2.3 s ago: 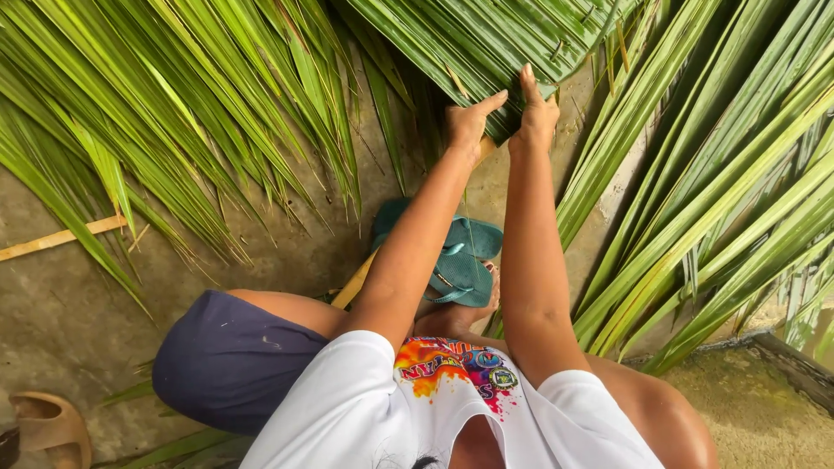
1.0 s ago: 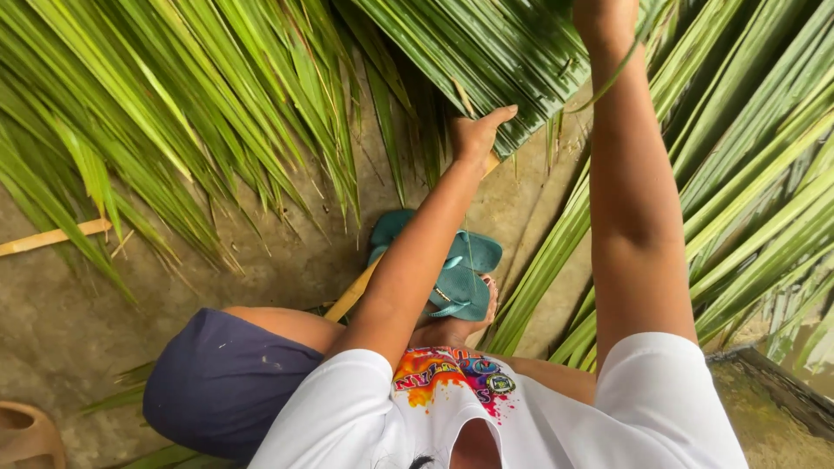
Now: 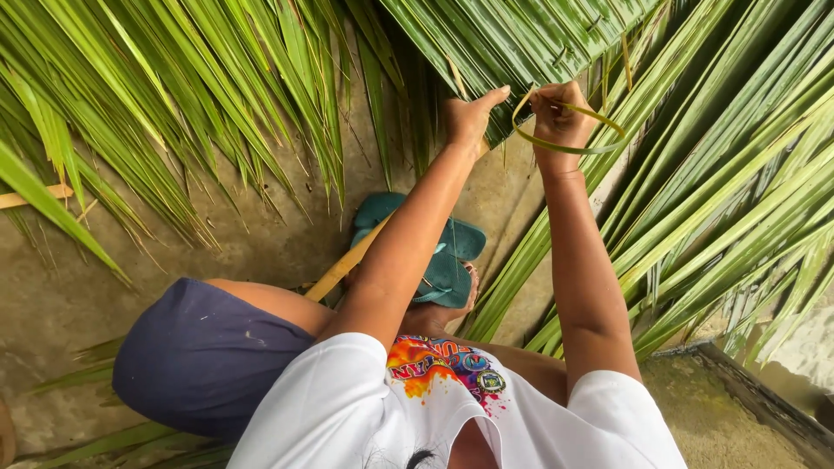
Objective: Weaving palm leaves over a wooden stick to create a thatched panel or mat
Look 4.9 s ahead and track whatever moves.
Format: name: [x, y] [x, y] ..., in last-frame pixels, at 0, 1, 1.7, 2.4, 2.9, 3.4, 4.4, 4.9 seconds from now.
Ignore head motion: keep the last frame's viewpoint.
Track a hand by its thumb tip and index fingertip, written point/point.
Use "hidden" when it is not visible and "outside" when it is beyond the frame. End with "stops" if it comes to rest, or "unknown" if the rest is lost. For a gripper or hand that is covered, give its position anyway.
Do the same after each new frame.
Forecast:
flat wooden stick: [344, 266] [339, 272] [334, 273] [332, 277] [331, 283] [333, 281] [331, 274] [341, 269]
thin green stitching strip: [573, 147] [544, 98] [550, 64] [508, 84] [508, 92] [509, 92] [522, 108] [489, 135]
left hand: [506, 92]/[499, 104] [503, 94]/[494, 103] [502, 83]/[491, 93] [501, 78]/[492, 86] [502, 85]/[495, 89] [502, 85]/[496, 95] [514, 90]/[474, 103] [498, 95]/[466, 115]
right hand: [533, 97]/[544, 99] [533, 98]/[533, 92] [511, 105]/[515, 108] [515, 98]/[517, 112] [507, 96]/[510, 111] [507, 102]/[511, 121] [505, 114]/[500, 116] [457, 172]/[452, 169]

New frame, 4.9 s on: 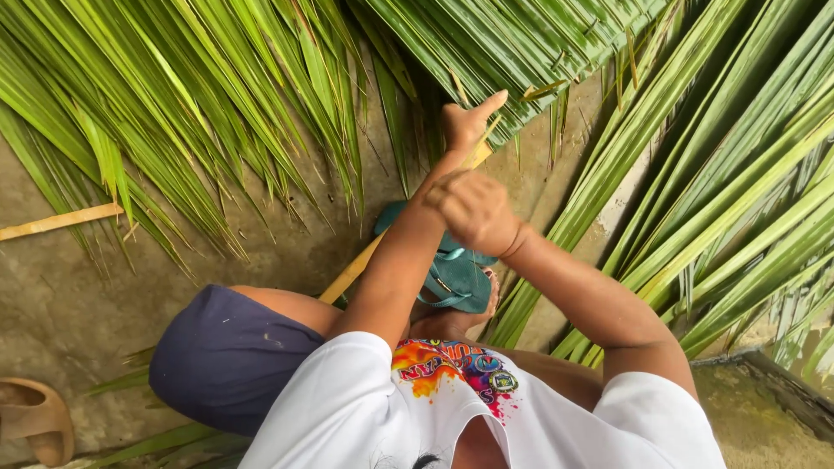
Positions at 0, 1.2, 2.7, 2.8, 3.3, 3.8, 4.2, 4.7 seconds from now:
woven palm thatch panel: [508, 50] [509, 25] [501, 47] [502, 46] [501, 53] [494, 50] [485, 46] [505, 47]
flat wooden stick: [352, 272] [356, 257] [347, 267] [348, 272] [352, 275] [347, 291] [379, 253] [420, 204]
thin green stitching strip: [485, 135] [516, 65] [500, 80] [498, 75] [481, 85] [474, 84] [436, 60] [452, 68]
long green palm leaf: hidden hidden hidden hidden hidden hidden [681, 172] [667, 130]
left hand: [500, 95]/[471, 117] [493, 83]/[475, 120] [499, 88]/[477, 116] [502, 92]/[482, 120] [503, 94]/[482, 122] [510, 107]/[498, 116] [499, 112]/[469, 124] [456, 92]/[444, 108]
right hand: [455, 173]/[450, 171] [489, 28]/[485, 26] [504, 130]/[502, 111] [497, 124]/[497, 114] [475, 159]/[478, 157] [476, 148]/[477, 146] [469, 152]/[466, 160] [622, 118]/[657, 124]

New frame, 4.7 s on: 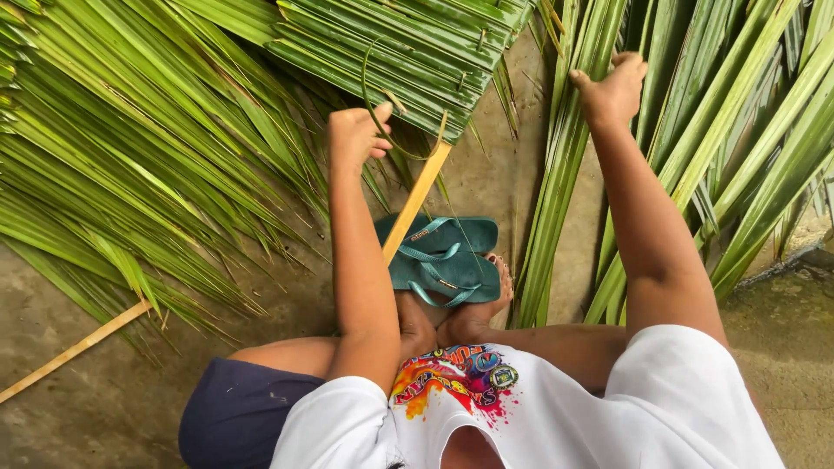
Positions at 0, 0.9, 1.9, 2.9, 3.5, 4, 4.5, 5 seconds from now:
woven palm thatch panel: [407, 55] [407, 55] [407, 55] [407, 55] [408, 44] [426, 33] [409, 44] [409, 44]
flat wooden stick: [416, 202] [416, 202] [416, 202] [416, 202] [351, 280] [376, 238] [407, 186] [407, 186]
long green palm leaf: [625, 65] [475, 94] [504, 109] [426, 156] [410, 142] [440, 109] [433, 118] [431, 125]
long green palm leaf: hidden hidden [584, 100] [432, 151] [420, 139] [449, 104] [444, 113] [441, 118]
left hand: [387, 106]/[385, 123] [481, 81]/[489, 61] [521, 109]/[522, 85] [322, 140]/[366, 131] [429, 146]/[417, 179] [458, 115]/[447, 146] [421, 101]/[423, 116] [424, 113]/[417, 122]
right hand: [574, 68]/[613, 62] [577, 42]/[576, 28] [585, 56]/[599, 42] [457, 168]/[449, 156] [489, 55]/[493, 38] [508, 17]/outside [462, 162]/[474, 123] [461, 152]/[458, 127]

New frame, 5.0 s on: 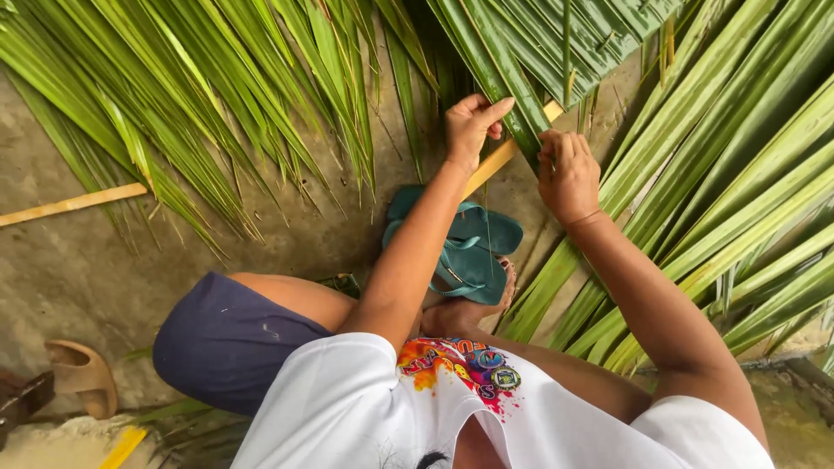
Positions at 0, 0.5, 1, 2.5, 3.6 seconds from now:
long green palm leaf: [519, 117] [512, 113] [524, 136] [531, 144] [521, 143]
long green palm leaf: [529, 113] [522, 112] [551, 129] [550, 138] [537, 136]
left hand: [513, 102]/[501, 109] [515, 109]/[503, 108] [510, 106]/[500, 112] [516, 101]/[500, 117] [490, 93]/[478, 98]
right hand: [537, 155]/[547, 129] [524, 141]/[545, 126] [542, 136]/[554, 131] [534, 133]/[545, 135] [532, 145]/[534, 137]

